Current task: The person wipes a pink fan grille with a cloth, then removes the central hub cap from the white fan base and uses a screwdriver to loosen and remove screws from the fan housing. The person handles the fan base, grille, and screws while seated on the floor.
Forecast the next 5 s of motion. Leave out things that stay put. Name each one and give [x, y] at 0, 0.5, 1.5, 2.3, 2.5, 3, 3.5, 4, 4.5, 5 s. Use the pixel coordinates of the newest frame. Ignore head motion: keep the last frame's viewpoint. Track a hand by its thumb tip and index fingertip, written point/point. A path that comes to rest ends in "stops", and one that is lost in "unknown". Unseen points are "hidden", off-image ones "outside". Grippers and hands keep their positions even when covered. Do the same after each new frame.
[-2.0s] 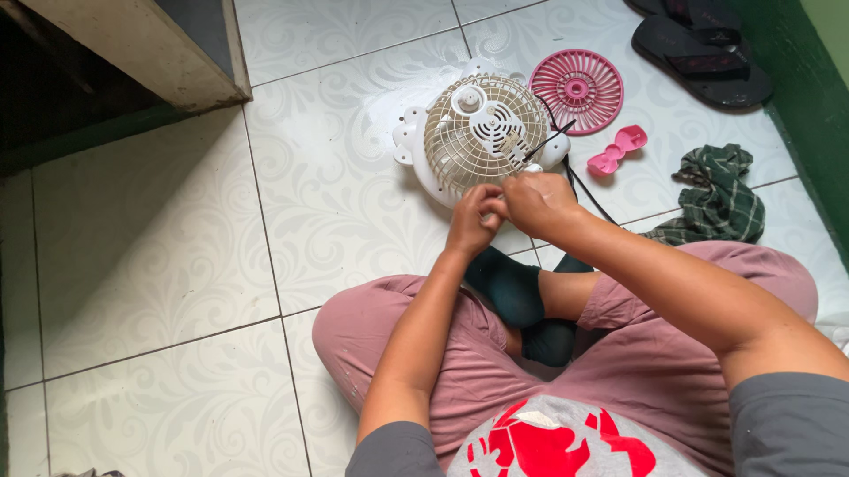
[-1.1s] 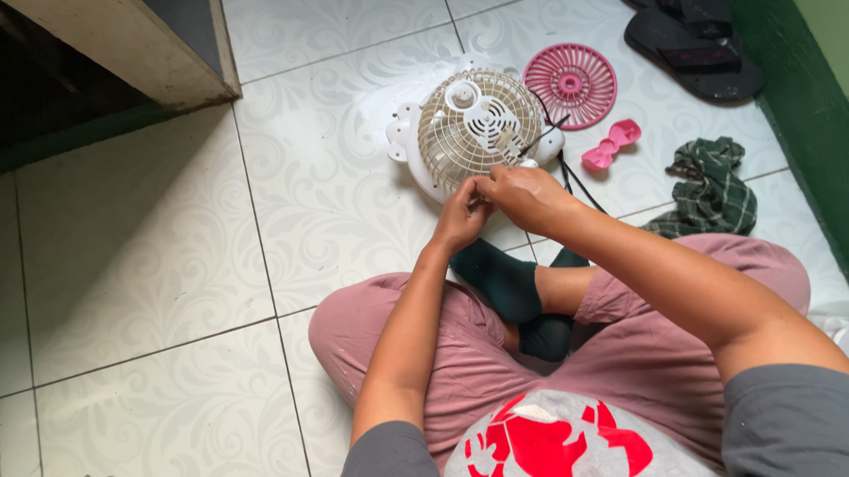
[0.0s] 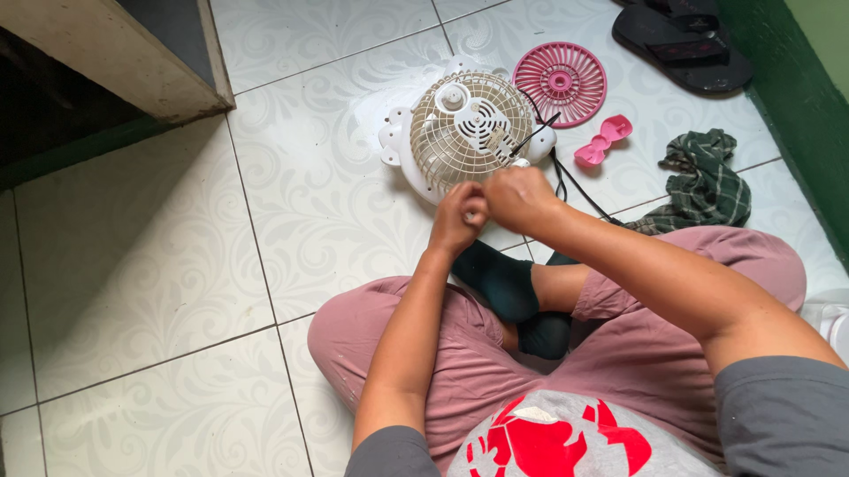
screwdriver with amber handle: [478, 205] [494, 193] [455, 199] [466, 204] [448, 203] hidden hidden hidden hidden hidden
left hand: [483, 212]/[483, 191] [431, 182]/[429, 175] [438, 203]/[439, 203] [440, 219]/[432, 224] [444, 218]/[439, 208] [452, 215]/[452, 203] [451, 206]/[456, 197] [455, 208]/[450, 194] [457, 207]/[450, 186] [458, 201]/[454, 187]
right hand: [472, 210]/[495, 192] [482, 188]/[510, 176] [456, 202]/[457, 185] [450, 192]/[476, 188] [444, 199]/[465, 194] [457, 212]/[439, 204] [451, 207]/[462, 188] [437, 207]/[456, 191] [440, 206]/[450, 192] [458, 198]/[447, 192]

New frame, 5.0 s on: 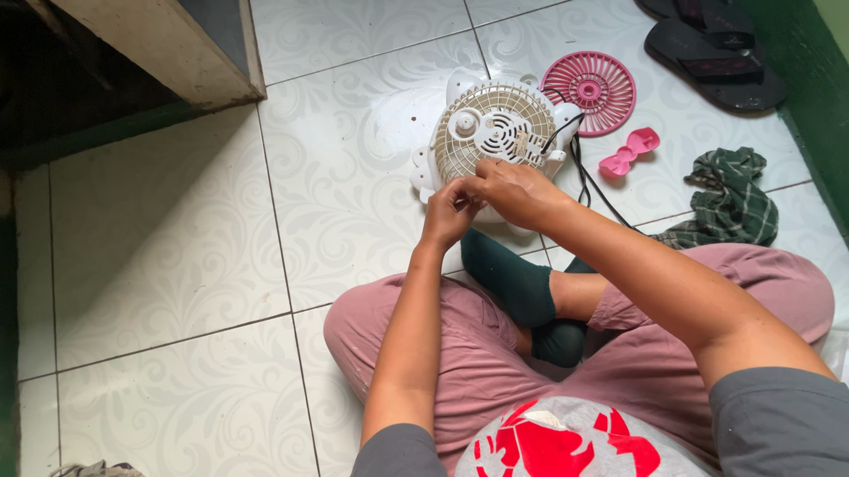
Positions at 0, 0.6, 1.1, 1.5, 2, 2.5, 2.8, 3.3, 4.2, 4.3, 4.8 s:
white fan housing with wire cage and black cord: [496, 140] [496, 140] [496, 140] [496, 140] [496, 140] [496, 140] [496, 140] [496, 140] [509, 141] [507, 139] [515, 135]
screwdriver with amber handle: hidden hidden hidden hidden hidden hidden hidden hidden [546, 126] [582, 104] [602, 154]
left hand: [484, 200]/[480, 185] [478, 200]/[476, 180] [477, 201]/[479, 183] [486, 201]/[482, 183] [481, 200]/[478, 179] [483, 198]/[467, 177] [482, 198]/[466, 179] [475, 202]/[475, 189] [507, 216]/[463, 196] [513, 226]/[467, 207] [463, 213]/[440, 194]
right hand: [485, 196]/[475, 189] [478, 201]/[461, 191] [468, 200]/[482, 184] [471, 199]/[487, 182] [487, 202]/[470, 192] [455, 193]/[489, 182] [481, 196]/[460, 185] [470, 196]/[483, 183] [577, 89]/[572, 95] [647, 67]/[626, 81] [638, 137]/[610, 145]

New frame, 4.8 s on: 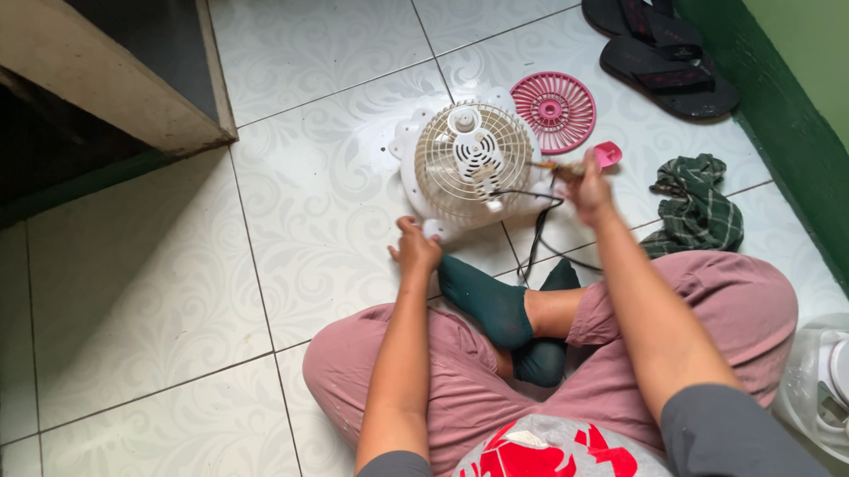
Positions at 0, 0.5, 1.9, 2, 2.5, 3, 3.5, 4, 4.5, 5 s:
screwdriver with amber handle: [562, 170] [533, 190] [469, 230] hidden hidden hidden [457, 233] [473, 219] [464, 216] [458, 219]
left hand: [435, 239]/[411, 222] [486, 235]/[487, 221] [456, 253]/[462, 235] [458, 255]/[461, 240] [463, 253]/[461, 240] [458, 256]/[462, 243] [483, 233]/[468, 215] [479, 233]/[472, 208] [474, 224]/[464, 207] [478, 225]/[461, 200]
right hand: [593, 152]/[569, 160] [586, 190]/[553, 196] [490, 239]/[474, 236] [490, 239]/[477, 236] [482, 238]/[472, 235] [473, 242]/[472, 244] [441, 222]/[472, 219] [468, 228]/[471, 211] [482, 226]/[460, 211] [468, 231]/[457, 212]

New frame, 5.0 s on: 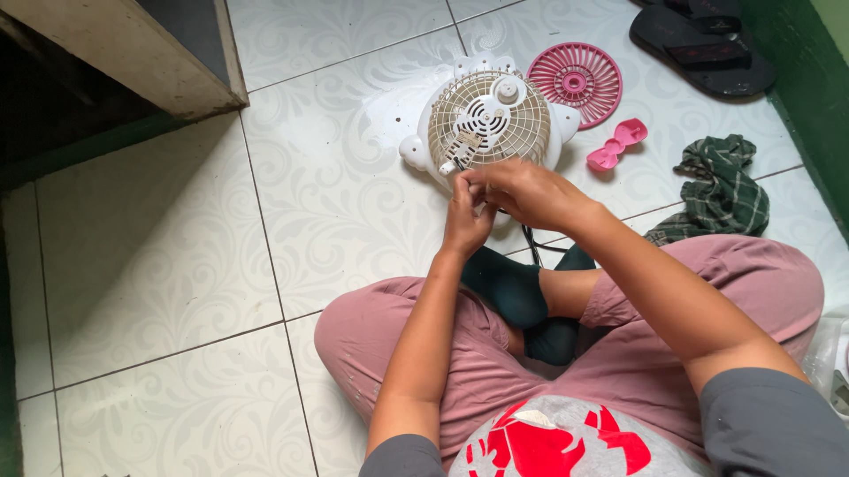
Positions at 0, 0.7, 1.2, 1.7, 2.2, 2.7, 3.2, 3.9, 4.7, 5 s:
screwdriver with amber handle: [479, 189] [478, 184] [476, 184] [472, 186] [479, 186] [486, 187] [478, 193] [479, 190] [483, 195] [498, 187]
left hand: [497, 198]/[481, 172] [491, 199]/[479, 173] [492, 199]/[480, 171] [492, 198]/[476, 173] [494, 199]/[474, 171] [492, 201]/[481, 176] [482, 196]/[482, 186] [489, 200]/[490, 185] [492, 205]/[493, 202] [489, 206]/[492, 201]
right hand: [488, 203]/[478, 182] [493, 192]/[483, 179] [491, 200]/[480, 185] [490, 199]/[473, 182] [490, 208]/[471, 190] [481, 200]/[491, 181] [468, 198]/[488, 184] [486, 199]/[483, 181] [473, 193]/[489, 179] [487, 202]/[482, 193]

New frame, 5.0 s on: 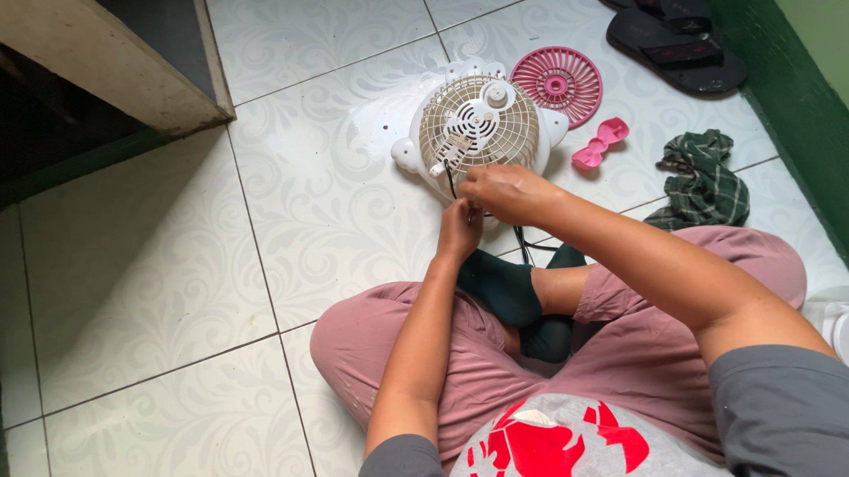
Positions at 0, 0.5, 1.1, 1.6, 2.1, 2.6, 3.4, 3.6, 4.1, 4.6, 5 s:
white fan housing with wire cage and black cord: [479, 138] [479, 138] [477, 137] [474, 138] [473, 139] [475, 138] [500, 129] stops
screwdriver with amber handle: [488, 189] [513, 173] [549, 152] [530, 175] [505, 185] [507, 184] [517, 185] [514, 192] [524, 185] [535, 185] [535, 187]
left hand: [480, 208]/[482, 203] [487, 206]/[482, 204] [495, 231]/[492, 209] [476, 231]/[465, 212] [497, 208]/[490, 208] [482, 202]/[499, 200] [515, 195]/[509, 182] [515, 202]/[515, 181] [523, 198]/[516, 174] [532, 197]/[524, 173] [531, 198]/[531, 168]
right hand: [477, 203]/[472, 195] [476, 201]/[483, 189] [556, 145]/[567, 132] [531, 177]/[534, 159] [513, 185]/[495, 179] [484, 181]/[520, 176] [505, 191]/[511, 172] [521, 199]/[512, 179] [527, 194]/[526, 174] [526, 188]/[536, 174] [547, 197]/[541, 183]

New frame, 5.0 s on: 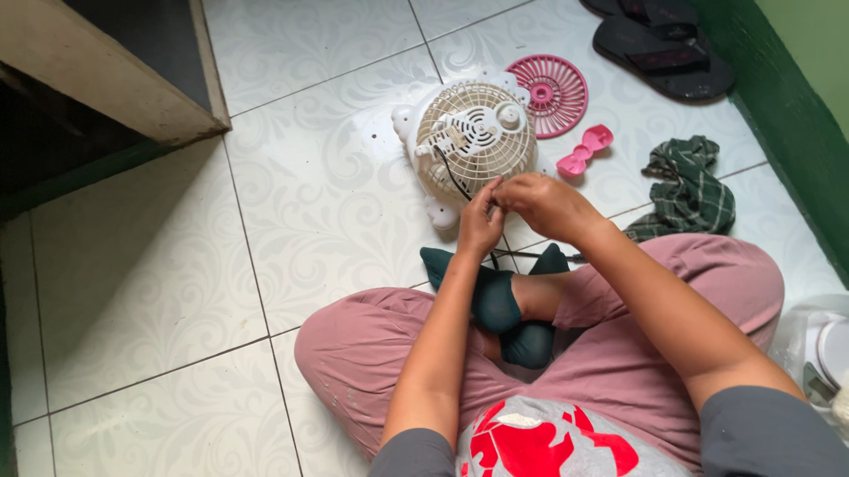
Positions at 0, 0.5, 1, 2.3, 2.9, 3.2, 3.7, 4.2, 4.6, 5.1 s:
screwdriver with amber handle: [496, 200] [488, 203] [496, 193] [496, 198] [508, 185] [499, 199] [493, 197] [482, 188] [490, 204] [496, 198]
left hand: [502, 209]/[501, 180] [494, 210]/[496, 186] [497, 206]/[495, 182] [497, 205]/[500, 180] [501, 205]/[499, 187] [498, 208]/[500, 183] [498, 209]/[492, 185] [477, 227]/[441, 187] [498, 218]/[475, 200] [498, 226]/[483, 199]
right hand: [508, 210]/[502, 196] [492, 204]/[493, 194] [493, 200]/[498, 186] [502, 200]/[497, 185] [489, 187]/[518, 186] [502, 209]/[498, 188] [500, 200]/[500, 192] [492, 206]/[481, 199] [473, 200]/[506, 195] [487, 186]/[514, 181]

